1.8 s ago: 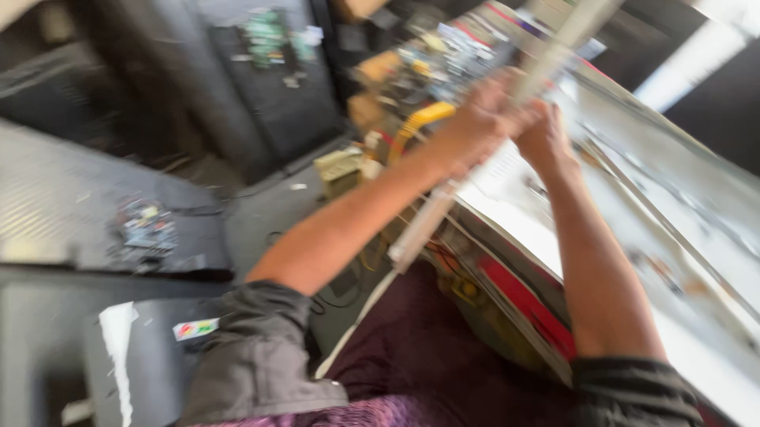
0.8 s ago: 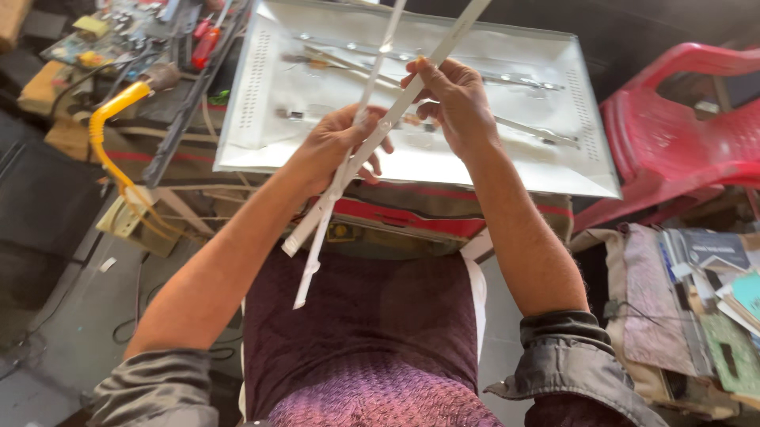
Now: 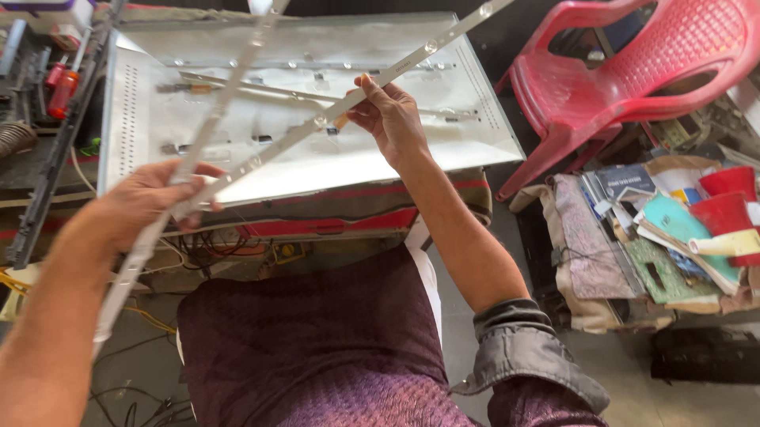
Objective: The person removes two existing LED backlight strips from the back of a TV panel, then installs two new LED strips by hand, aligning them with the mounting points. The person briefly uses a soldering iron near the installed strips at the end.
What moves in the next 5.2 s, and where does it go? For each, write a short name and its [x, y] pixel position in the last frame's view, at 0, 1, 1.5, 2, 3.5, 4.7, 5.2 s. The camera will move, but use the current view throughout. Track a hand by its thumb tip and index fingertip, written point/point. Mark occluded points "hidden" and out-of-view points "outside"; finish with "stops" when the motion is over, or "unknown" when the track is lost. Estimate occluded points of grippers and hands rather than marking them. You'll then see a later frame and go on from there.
white LED backlight strip with lenses: [327, 119] [329, 154] [328, 151] [323, 151] [323, 139] [329, 138] [329, 138]
white LED backlight strip with lenses: [220, 107] [161, 121] [150, 123] [127, 134] [138, 123] [138, 124] [307, 66]
left hand: [201, 182]/[220, 181] [176, 162]/[177, 156] [164, 162]/[166, 152] [153, 160]/[154, 156] [159, 147]/[166, 141] [163, 127]/[169, 132] [324, 89]/[322, 90]
right hand: [369, 80]/[357, 82] [478, 125]/[478, 124] [477, 125]/[481, 115] [478, 133]/[482, 120] [469, 125]/[471, 116] [488, 104]/[491, 97] [409, 68]/[406, 31]

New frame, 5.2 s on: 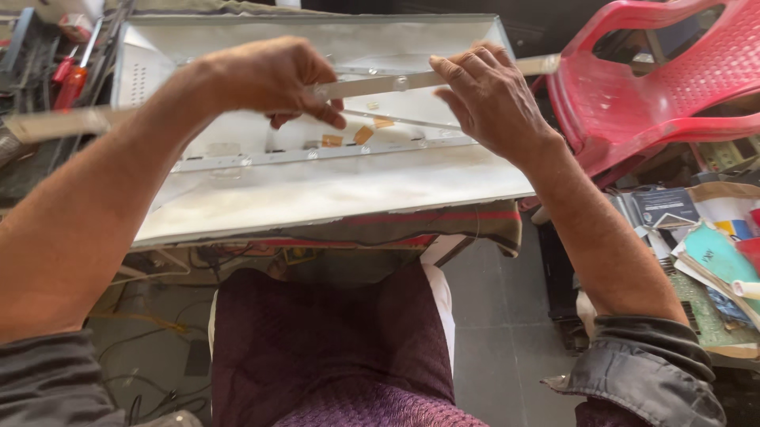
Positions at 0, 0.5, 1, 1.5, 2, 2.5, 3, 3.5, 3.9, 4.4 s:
white LED backlight strip with lenses: [321, 91] outside outside [412, 6] [342, 51] [329, 66] outside outside [339, 13] [328, 58]
metal-backed LED backlight strip: [344, 71] [344, 71] [345, 69] [343, 63] [333, 87] [329, 85] stops
left hand: [338, 120]/[336, 116] [302, 15]/outside [322, 67]/[322, 63] [313, 63]/[314, 64] [317, 92]/[321, 90] [305, 103]/[303, 97] [316, 95]/[298, 95] [334, 16]/outside [246, 48]/[246, 28] [242, 71]/[242, 57]
right hand: [437, 96]/[437, 55] [581, 33]/[579, 32] [521, 56]/[528, 45] [487, 47]/[489, 37] [435, 51]/[433, 40] [410, 64]/[410, 55] outside outside [441, 6]/[444, 11] [468, 59]/[464, 54]

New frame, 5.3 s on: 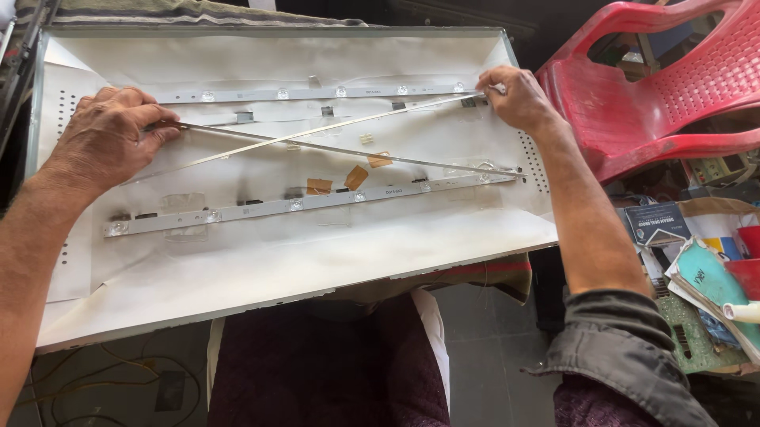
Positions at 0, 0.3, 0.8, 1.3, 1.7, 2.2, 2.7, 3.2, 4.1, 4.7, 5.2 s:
metal-backed LED backlight strip: [311, 132] [312, 130] [311, 128] [318, 131] [312, 131] [309, 114] [315, 113] [331, 108] [325, 104] [321, 106] [319, 101]
metal-backed LED backlight strip: [337, 151] [339, 148] [337, 149] [338, 149] [339, 147] [337, 145] [339, 144] [336, 146] [319, 153] [329, 190] [329, 190]
left hand: [173, 139]/[170, 127] [164, 130]/[169, 124] [163, 134]/[166, 128] [161, 140]/[171, 132] [178, 133]/[172, 126] [182, 134]/[179, 126] [174, 118]/[181, 89] [186, 121]/[180, 125] [180, 137]/[183, 128] [171, 130]/[165, 97] [179, 100]/[175, 100]
right hand: [484, 89]/[477, 86] [484, 98]/[480, 93] [489, 97]/[484, 91] [489, 105]/[494, 102] [481, 117]/[488, 113] [466, 112]/[468, 104] [472, 114]/[471, 104] [445, 168]/[449, 161] [445, 178]/[445, 168] [492, 115]/[493, 105] [482, 113]/[488, 109]

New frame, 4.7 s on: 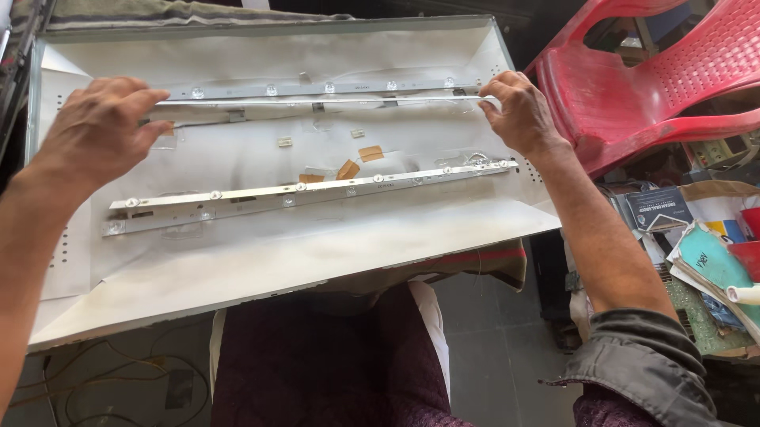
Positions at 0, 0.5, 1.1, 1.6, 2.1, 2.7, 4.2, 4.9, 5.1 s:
white LED backlight strip with lenses: [300, 89] [300, 89] [300, 89] [300, 89] [298, 90] [305, 104] [306, 97] [308, 109] [306, 109]
metal-backed LED backlight strip: [311, 101] [310, 96] [309, 120] stops
left hand: [168, 130]/[161, 97] [174, 100]/[171, 100] [179, 156]/[174, 150] [141, 96]/[131, 74] [116, 99]/[116, 88] [118, 132]/[117, 120] [120, 114]/[124, 106] [123, 131]/[120, 121] [126, 126]/[123, 119]
right hand: [481, 104]/[481, 95] [472, 103]/[477, 98] [483, 98]/[482, 93] [489, 73]/[486, 66] [477, 87]/[473, 77] [478, 89]/[481, 85] [484, 79]/[485, 76] [495, 81]/[487, 77] [500, 88]/[484, 83]

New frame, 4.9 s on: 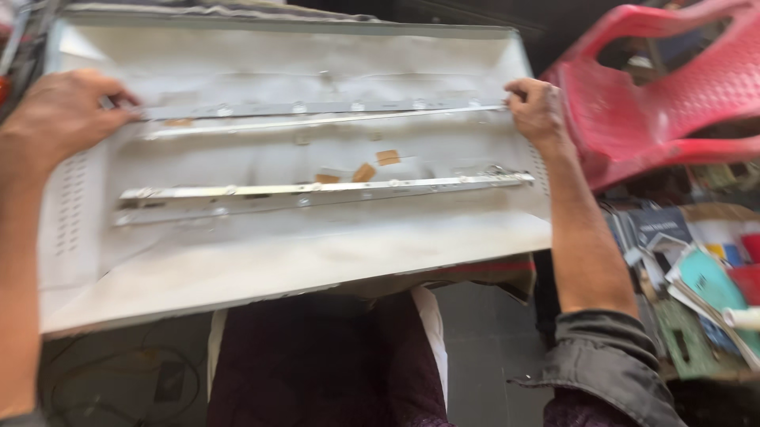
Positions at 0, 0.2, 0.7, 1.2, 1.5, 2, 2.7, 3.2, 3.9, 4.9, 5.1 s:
left hand: [139, 117]/[137, 107] [143, 112]/[140, 105] [145, 111]/[145, 105] [140, 115]/[142, 103] [142, 115]/[144, 103] [143, 116]/[143, 108] [146, 118]/[144, 108] [150, 115]/[136, 93] [132, 212]/[127, 192] [145, 204]/[133, 187] [147, 199]/[138, 188]
right hand: [514, 93]/[506, 89] [519, 100]/[504, 94] [520, 102]/[500, 100] [523, 103]/[503, 94] [522, 104]/[500, 98] [522, 105]/[500, 100] [524, 106]/[500, 100] [521, 98]/[504, 94] [519, 184]/[517, 176] [507, 155]/[506, 153] [513, 154]/[516, 150]

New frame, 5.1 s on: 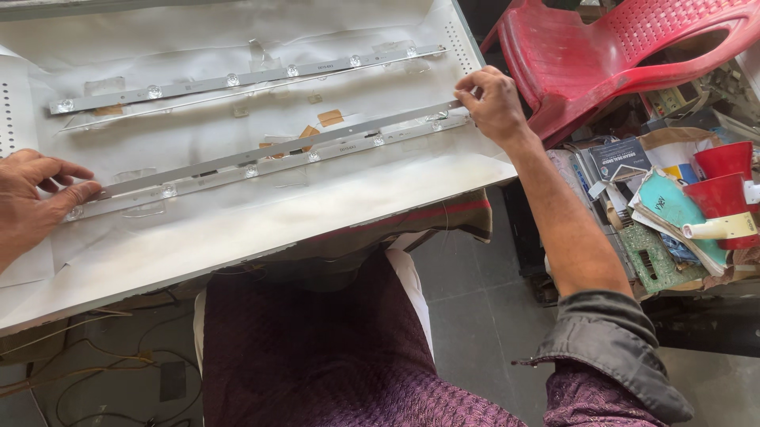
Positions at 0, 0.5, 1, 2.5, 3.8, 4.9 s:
white LED backlight strip with lenses: [283, 164] [284, 163] [284, 164] [295, 155] [291, 159] [297, 150]
left hand: [100, 188]/[89, 178] [123, 217]/[103, 206] [107, 220]/[92, 205] [94, 209]/[89, 195] [92, 214]/[72, 219] [83, 197]/[88, 189]
right hand: [456, 92]/[458, 88] [462, 127]/[460, 114] [463, 123]/[460, 114] [473, 110]/[472, 108] [478, 118]/[476, 113] [480, 114]/[480, 114]

